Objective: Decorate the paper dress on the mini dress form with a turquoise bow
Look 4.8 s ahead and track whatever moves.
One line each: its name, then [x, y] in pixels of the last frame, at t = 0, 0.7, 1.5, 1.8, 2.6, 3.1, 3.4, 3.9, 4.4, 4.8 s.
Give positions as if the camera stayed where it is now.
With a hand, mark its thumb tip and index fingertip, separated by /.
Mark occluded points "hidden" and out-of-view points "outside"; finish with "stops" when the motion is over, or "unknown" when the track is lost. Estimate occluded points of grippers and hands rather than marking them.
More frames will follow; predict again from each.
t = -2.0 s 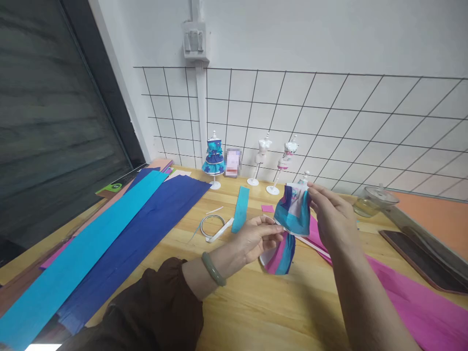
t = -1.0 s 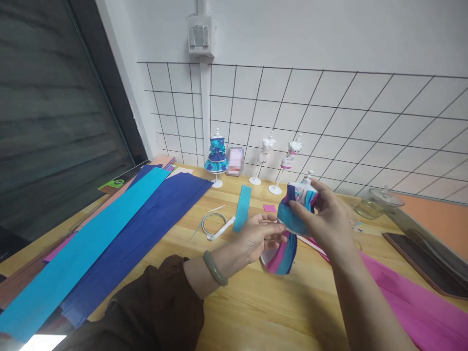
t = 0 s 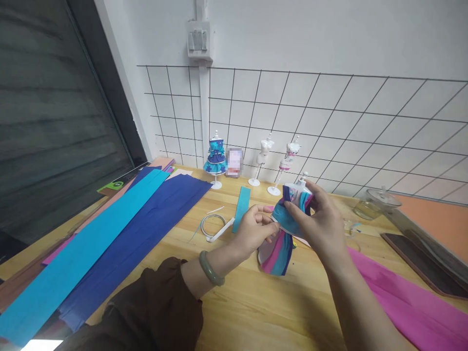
mini dress form with striped paper dress: [287, 227] [286, 227] [277, 226] [278, 225] [277, 225] [275, 227] [276, 228] [276, 231] [272, 233] [270, 231]
left hand: [284, 225]/[273, 213] [262, 233]/[269, 214] [276, 212]/[276, 201] [276, 213]/[275, 199] [279, 214]/[273, 201] [279, 215]/[270, 203] [278, 213]/[271, 201] [273, 217]/[271, 205] [267, 207]/[258, 194] [269, 202]/[267, 203]
right hand: [289, 202]/[301, 182] [288, 202]/[307, 174] [279, 220]/[293, 178] [292, 216]/[298, 219] [279, 213]/[290, 222] [279, 219]/[285, 220] [294, 211]/[293, 212] [292, 212]/[284, 216] [280, 217]/[280, 223] [275, 216]/[275, 223]

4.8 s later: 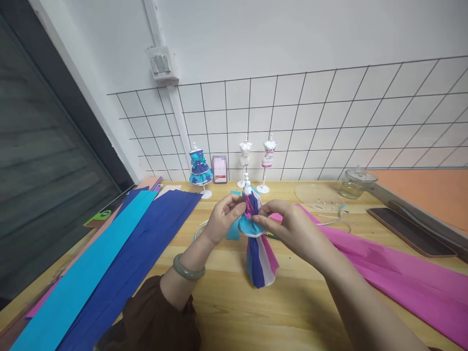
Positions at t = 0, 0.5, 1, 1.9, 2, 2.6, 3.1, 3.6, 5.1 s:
mini dress form with striped paper dress: [254, 232] [252, 233] [252, 234] [253, 234] [252, 234] [253, 234] [246, 235] [245, 236] [235, 233]
left hand: [247, 204]/[249, 204] [251, 205]/[245, 202] [252, 207]/[247, 202] [252, 206]/[248, 204] [252, 206]/[248, 205] [257, 214]/[250, 203] [251, 207]/[247, 199] [245, 207]/[246, 198] [240, 197]/[237, 192]
right hand: [256, 216]/[259, 223] [251, 221]/[256, 222] [249, 222]/[259, 228] [257, 220]/[259, 227] [258, 219]/[261, 229] [259, 221]/[261, 228] [242, 233]/[247, 223] [258, 214]/[260, 222] [243, 225]/[235, 224]

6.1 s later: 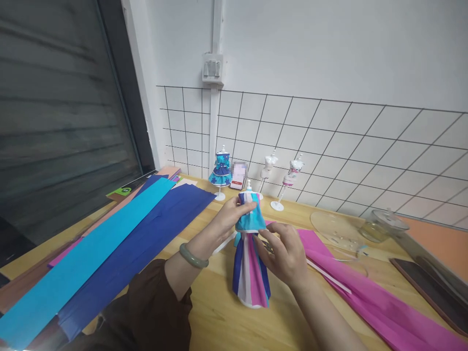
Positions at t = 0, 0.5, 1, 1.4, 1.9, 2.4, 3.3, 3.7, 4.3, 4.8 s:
mini dress form with striped paper dress: [250, 240] [251, 244] [256, 250] [255, 248] [259, 251] [259, 250] [261, 249] [262, 249] [265, 251] [257, 242]
left hand: [259, 203]/[257, 200] [264, 204]/[258, 204] [266, 207]/[260, 210] [266, 207]/[262, 207] [263, 206]/[263, 208] [265, 207]/[263, 207] [264, 205]/[263, 206] [266, 207]/[263, 204] [269, 210]/[266, 207] [265, 207]/[262, 200]
right hand: [260, 238]/[259, 232] [266, 235]/[263, 229] [268, 240]/[264, 241] [268, 236]/[262, 230] [272, 237]/[264, 227] [267, 233]/[265, 226] [272, 235]/[267, 230] [272, 237]/[267, 236] [277, 236]/[273, 234] [281, 241]/[275, 237]

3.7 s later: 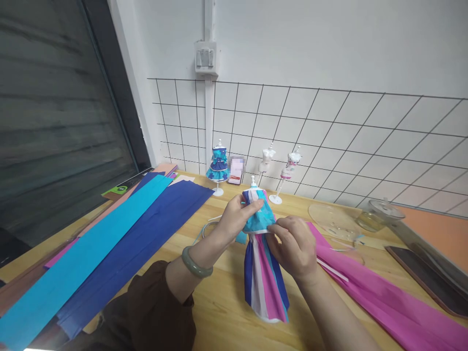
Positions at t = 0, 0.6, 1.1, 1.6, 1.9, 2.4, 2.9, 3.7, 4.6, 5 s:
mini dress form with striped paper dress: [261, 243] [264, 245] [256, 236] [257, 238] [257, 239] [260, 241] [264, 240] [263, 240] [263, 239] [268, 234]
left hand: [265, 201]/[262, 198] [268, 204]/[264, 201] [264, 200]/[260, 194] [270, 215]/[267, 201] [269, 219]/[267, 203] [272, 223]/[272, 210] [265, 215]/[273, 220] [264, 218]/[265, 228] [271, 216]/[271, 227] [265, 228]/[268, 206]
right hand: [270, 230]/[266, 230] [276, 229]/[271, 228] [280, 234]/[274, 230] [270, 219]/[272, 225] [269, 220]/[269, 226] [273, 223]/[271, 219] [278, 224]/[270, 223] [276, 225]/[270, 215] [274, 225]/[266, 221] [282, 213]/[281, 223]

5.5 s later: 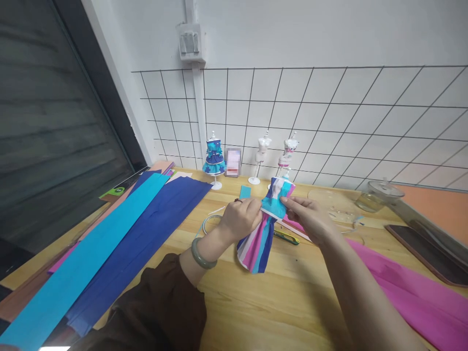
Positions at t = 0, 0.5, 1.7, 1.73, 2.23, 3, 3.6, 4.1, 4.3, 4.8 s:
left hand: [259, 210]/[258, 210] [255, 215]/[260, 211] [270, 204]/[270, 207] [270, 204]/[271, 207] [271, 205]/[270, 215] [270, 209]/[273, 208] [274, 220]/[280, 205] [230, 229]/[223, 229] [222, 237]/[219, 237] [237, 297]/[234, 306]
right hand: [281, 199]/[286, 211] [281, 199]/[288, 212] [272, 206]/[265, 208] [272, 207]/[266, 208] [275, 212]/[269, 209] [278, 212]/[267, 205] [304, 225]/[295, 216] [300, 246]/[293, 223] [311, 274]/[301, 259] [346, 270]/[336, 264]

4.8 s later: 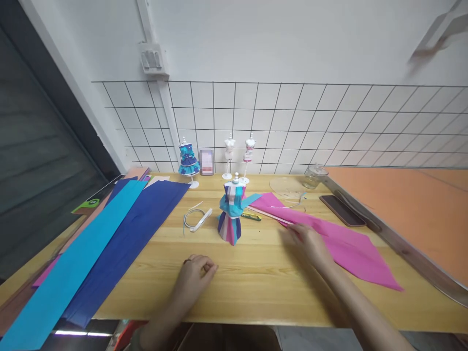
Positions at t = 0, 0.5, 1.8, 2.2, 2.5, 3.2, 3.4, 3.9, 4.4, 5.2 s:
narrow pale pink paper strip: [273, 217] [263, 212] [257, 283] [278, 265] [270, 259] [257, 253] stops
left hand: [215, 265]/[214, 273] [214, 265]/[216, 271] [242, 288]/[247, 273] [250, 265]/[249, 268] [246, 261]/[232, 271] [236, 256]/[222, 268] [233, 254]/[222, 268] [223, 249]/[225, 250] [222, 251]/[226, 253] [227, 250]/[228, 252]
right hand: [290, 231]/[286, 229] [269, 219]/[270, 219] [273, 285]/[268, 283] [298, 282]/[285, 262] [296, 260]/[290, 265] [285, 249]/[278, 252] [287, 251]/[281, 252] [292, 250]/[290, 256] [299, 254]/[296, 258] [293, 255]/[294, 262]

